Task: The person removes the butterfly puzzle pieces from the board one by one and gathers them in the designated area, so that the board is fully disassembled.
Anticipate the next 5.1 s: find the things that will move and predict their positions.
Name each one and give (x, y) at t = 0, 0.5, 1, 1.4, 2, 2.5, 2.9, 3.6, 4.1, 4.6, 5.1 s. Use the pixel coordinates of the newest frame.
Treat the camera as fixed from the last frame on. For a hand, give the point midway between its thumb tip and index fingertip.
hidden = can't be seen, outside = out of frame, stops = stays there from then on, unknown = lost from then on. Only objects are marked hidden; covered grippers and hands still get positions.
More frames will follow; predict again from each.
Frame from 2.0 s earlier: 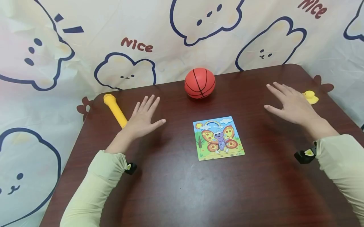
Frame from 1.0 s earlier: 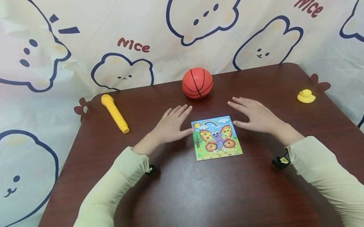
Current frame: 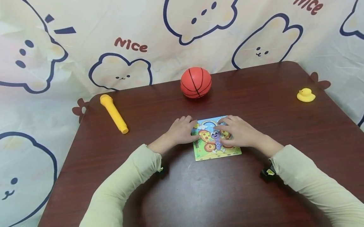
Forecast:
puzzle corner piece with yellow sun: (200, 127) (200, 127) (200, 127) (200, 127) (200, 127) (200, 127) (199, 126) (201, 125) (199, 123) (192, 119) (172, 121)
left hand: (195, 130) (194, 131) (194, 131) (193, 131) (193, 131) (193, 132) (193, 130) (196, 122) (192, 120) (183, 116) (164, 117)
right hand: (212, 135) (204, 141) (204, 142) (204, 142) (203, 141) (203, 141) (203, 141) (203, 142) (204, 141) (205, 140) (219, 135)

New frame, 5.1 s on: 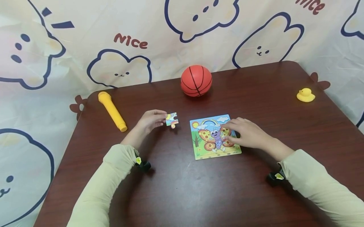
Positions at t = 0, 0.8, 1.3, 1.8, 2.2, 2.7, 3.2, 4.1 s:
puzzle corner piece with yellow sun: (172, 119) (162, 123) (164, 120) stops
left hand: (164, 115) (157, 120) (158, 118) (158, 117) (158, 117) (159, 115) (185, 122) (194, 135)
right hand: (220, 134) (224, 134) (222, 135) (221, 134) (219, 135) (218, 136) (217, 138) (208, 149)

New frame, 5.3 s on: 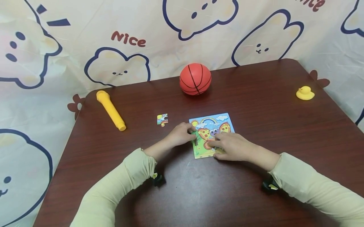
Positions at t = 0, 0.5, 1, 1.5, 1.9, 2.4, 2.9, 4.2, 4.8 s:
puzzle edge piece with tree and wing: (201, 136) (202, 135) (202, 134) (194, 132) (174, 134) (164, 137) (164, 137) hidden (164, 137)
left hand: (193, 135) (192, 133) (193, 131) (183, 128) (164, 131) (155, 133) (159, 135) (178, 133) (197, 139)
right hand: (207, 151) (208, 149) (208, 150) (207, 149) (209, 149) (211, 149) (213, 151) (214, 153) (213, 157)

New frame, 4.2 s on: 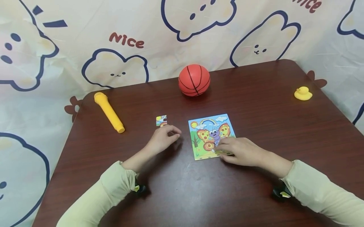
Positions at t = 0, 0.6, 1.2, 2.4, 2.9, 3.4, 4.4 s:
puzzle corner piece with green grass: (201, 151) (201, 151) (201, 151) (202, 147) (180, 152) (164, 161) (164, 164)
left hand: (177, 135) (197, 140) (197, 140) (196, 137) (174, 143) (160, 152) (160, 157)

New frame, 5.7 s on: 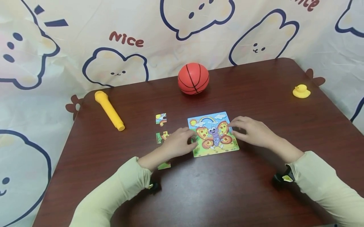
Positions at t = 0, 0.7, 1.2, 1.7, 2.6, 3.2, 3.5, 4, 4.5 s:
puzzle corner piece with sky and cloud: (221, 119) (221, 119) (221, 119) (221, 119) (220, 118) (224, 116) (236, 106) (248, 103) (248, 102)
left hand: (194, 142) (212, 135) (213, 137) stops
right hand: (226, 131) (223, 119) (221, 116) (221, 116) (219, 115) (224, 110) (237, 101) (249, 96) (248, 97)

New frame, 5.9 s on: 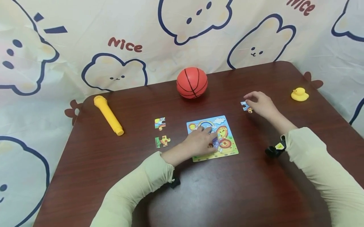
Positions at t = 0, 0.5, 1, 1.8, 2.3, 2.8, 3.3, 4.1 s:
left hand: (214, 143) (211, 142) (215, 153) stops
right hand: (242, 100) (229, 113) (223, 128) (223, 130) (222, 130) (222, 130) (222, 129) (228, 122)

